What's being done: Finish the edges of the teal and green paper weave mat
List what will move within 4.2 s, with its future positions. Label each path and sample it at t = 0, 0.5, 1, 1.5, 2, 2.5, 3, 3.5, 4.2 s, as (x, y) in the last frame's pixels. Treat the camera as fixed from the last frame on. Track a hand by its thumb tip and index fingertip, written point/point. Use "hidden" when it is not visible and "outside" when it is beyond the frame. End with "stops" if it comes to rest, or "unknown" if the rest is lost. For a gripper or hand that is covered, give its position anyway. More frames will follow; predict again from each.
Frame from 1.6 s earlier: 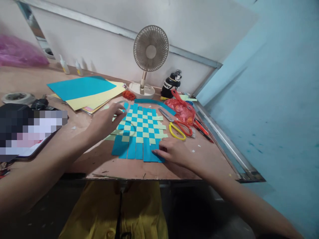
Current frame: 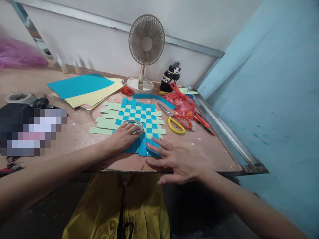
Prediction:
thin white tape roll: (133, 127) (133, 127) (113, 105) (115, 107) (116, 107) (123, 112) (127, 110) (133, 122) (131, 121)
left hand: (137, 138)/(144, 132) (137, 138)/(142, 132) (118, 108)/(122, 100) (118, 111)/(123, 103) (119, 111)/(124, 103) (124, 112)/(128, 109) (116, 109)/(114, 108) (130, 123)/(136, 120) (128, 111)/(131, 130)
right hand: (161, 185)/(147, 163) (163, 190)/(148, 170) (144, 159)/(139, 140) (149, 150)/(144, 132) (152, 124)/(152, 129) (143, 120)/(143, 111) (139, 109)/(138, 108) (140, 113)/(135, 110) (146, 112)/(138, 107)

